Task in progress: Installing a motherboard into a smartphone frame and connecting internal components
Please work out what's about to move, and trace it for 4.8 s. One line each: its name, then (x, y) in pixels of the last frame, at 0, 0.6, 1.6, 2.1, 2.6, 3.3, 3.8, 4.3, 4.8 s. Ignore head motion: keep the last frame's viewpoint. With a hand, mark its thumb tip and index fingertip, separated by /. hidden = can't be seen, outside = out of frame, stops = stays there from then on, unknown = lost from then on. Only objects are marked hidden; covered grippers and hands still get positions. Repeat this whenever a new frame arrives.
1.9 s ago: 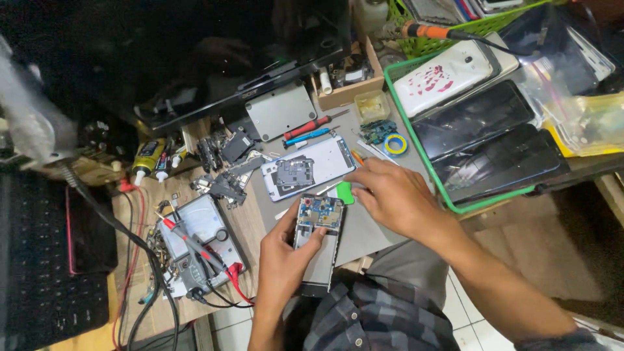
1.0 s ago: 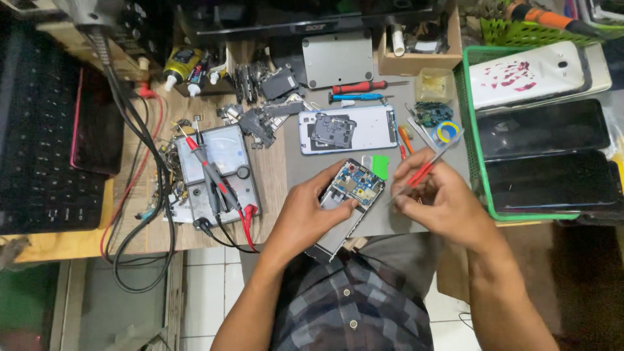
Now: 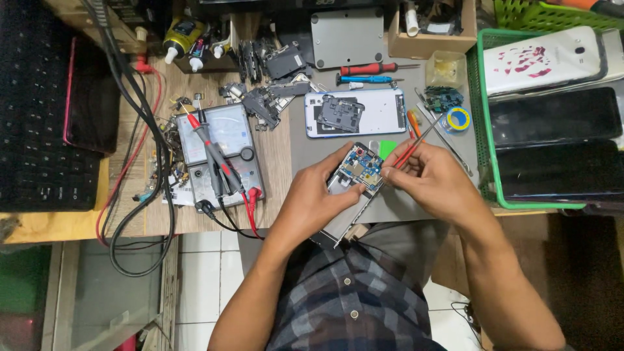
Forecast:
red-grip metal tweezers: (414, 146) (418, 146) (408, 234) (406, 232) (405, 233) (406, 233) (406, 232) (406, 234) (418, 230)
left hand: (363, 186)/(354, 139) (364, 189)/(354, 141) (361, 194)/(350, 145) (362, 190)/(352, 143) (361, 190)/(349, 142) (362, 179)/(355, 153) stops
right hand: (384, 172)/(385, 164) (386, 166)/(387, 157) (386, 207)/(392, 204) (384, 204)/(389, 203) (384, 213)/(392, 203) (384, 213)/(392, 203) (386, 210)/(390, 202) (381, 207)/(387, 204) (397, 209)/(396, 205)

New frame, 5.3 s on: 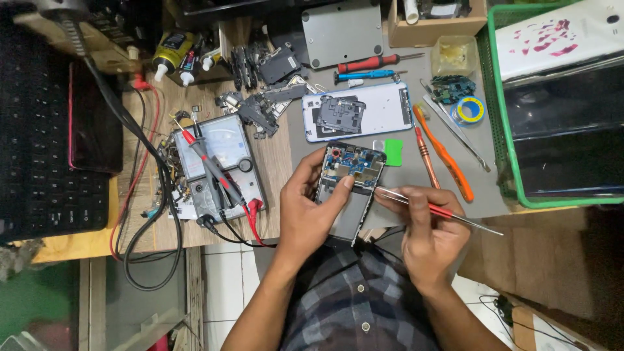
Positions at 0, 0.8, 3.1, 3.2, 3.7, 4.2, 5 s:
opened smartphone frame with blue motherboard: (346, 193) (338, 199) (325, 195) (325, 196) (330, 193) (330, 189) (330, 195)
red-grip metal tweezers: (440, 212) (438, 211) hidden hidden (381, 174) (367, 184) hidden
left hand: (350, 179)/(335, 147) (337, 182)/(318, 151) (313, 170)/(303, 152) (313, 171)/(303, 152) (319, 170)/(311, 155) (323, 187)/(310, 154) (325, 185)/(311, 156)

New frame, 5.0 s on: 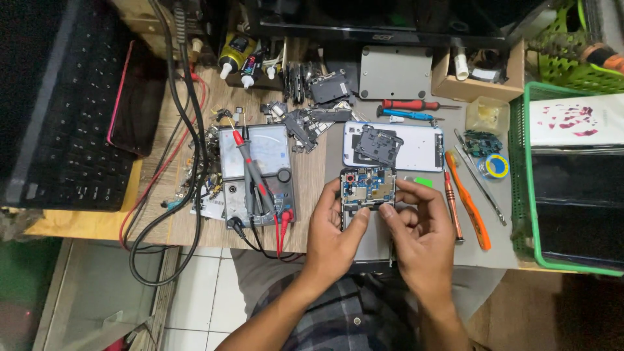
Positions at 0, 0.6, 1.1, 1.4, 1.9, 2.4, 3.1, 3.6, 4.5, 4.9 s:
left hand: (366, 209)/(355, 179) (364, 203)/(357, 183) (366, 208)/(361, 186) (368, 207)/(362, 183) (372, 217)/(362, 170) (371, 223)/(355, 158) (374, 226)/(360, 161) (373, 226)/(361, 162) stops
right hand: (385, 208)/(400, 182) (387, 206)/(399, 186) (383, 213)/(382, 203) (382, 214)/(384, 197) (382, 212)/(380, 196) (384, 216)/(383, 204) (386, 214)/(386, 204) (385, 211)/(390, 210) (384, 217)/(393, 213) (388, 217)/(403, 213)

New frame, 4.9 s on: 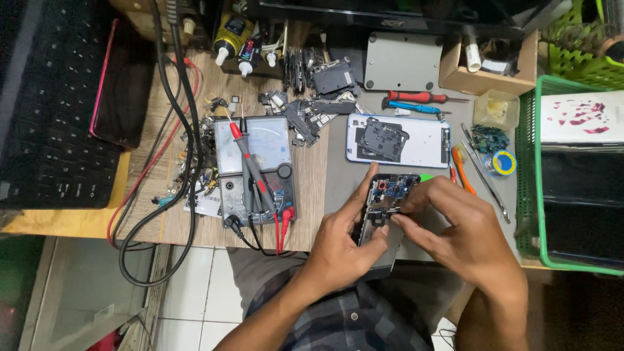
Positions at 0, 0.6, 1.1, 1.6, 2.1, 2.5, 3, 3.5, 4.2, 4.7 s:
left hand: (382, 231)/(374, 163) (383, 229)/(372, 163) (383, 229)/(371, 163) (380, 230)/(369, 163) (380, 230)/(369, 164) (382, 219)/(359, 159) stops
right hand: (396, 220)/(412, 215) (396, 225)/(399, 215) (403, 211)/(407, 210) (392, 217)/(395, 206) (391, 209)/(400, 203) (403, 223)/(401, 216) (397, 218)/(394, 205) stops

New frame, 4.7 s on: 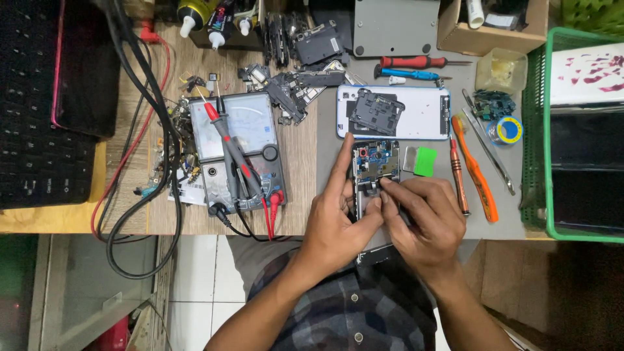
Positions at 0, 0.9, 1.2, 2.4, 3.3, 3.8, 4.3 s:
opened smartphone frame with blue motherboard: (376, 201) (377, 200) (380, 199) (359, 210) (380, 165) (393, 147) (395, 149)
red-grip metal tweezers: hidden hidden hidden (450, 214) (527, 218) (455, 201) (448, 196)
left hand: (379, 204)/(346, 135) (382, 204)/(353, 138) (363, 184)/(342, 146) (337, 247)/(321, 206) (380, 214)/(350, 159) (384, 189)/(364, 139) (385, 189)/(365, 139)
right hand: (387, 190)/(386, 181) (387, 191)/(390, 175) (375, 207)/(390, 178) (444, 205)/(454, 152) (497, 211)/(503, 204) (443, 200)/(445, 192) (437, 195)/(436, 187)

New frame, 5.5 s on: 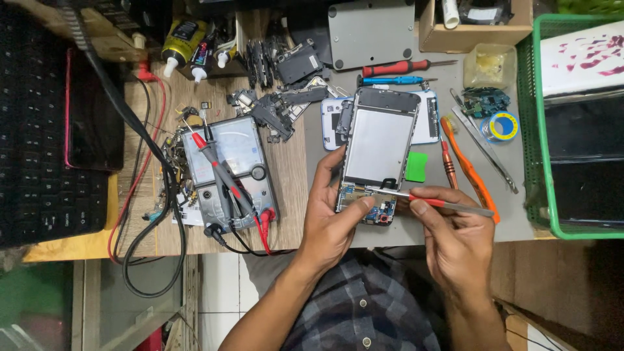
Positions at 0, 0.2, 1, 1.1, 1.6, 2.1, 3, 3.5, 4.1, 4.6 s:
opened smartphone frame with blue motherboard: (378, 156) (380, 157) (382, 160) (382, 161) (381, 160) (388, 164) (389, 164) (395, 168) stops
red-grip metal tweezers: (429, 201) (428, 202) (431, 206) (431, 206) (427, 206) (433, 205) (433, 211) (421, 217) (436, 219) (434, 219)
left hand: (372, 198)/(349, 151) (372, 194)/(350, 152) (373, 198)/(351, 153) (375, 199)/(352, 153) (374, 199)/(349, 154) (378, 203)/(359, 155) (376, 204)/(359, 156) (381, 208)/(367, 157) stops
right hand: (416, 203)/(419, 191) (416, 204)/(418, 192) (416, 210)/(421, 197) (417, 211)/(421, 197) (414, 212)/(419, 199) (418, 210)/(423, 197) (427, 219)/(431, 207) (433, 226)/(421, 203) (416, 222)/(416, 211) (414, 219)/(415, 210)

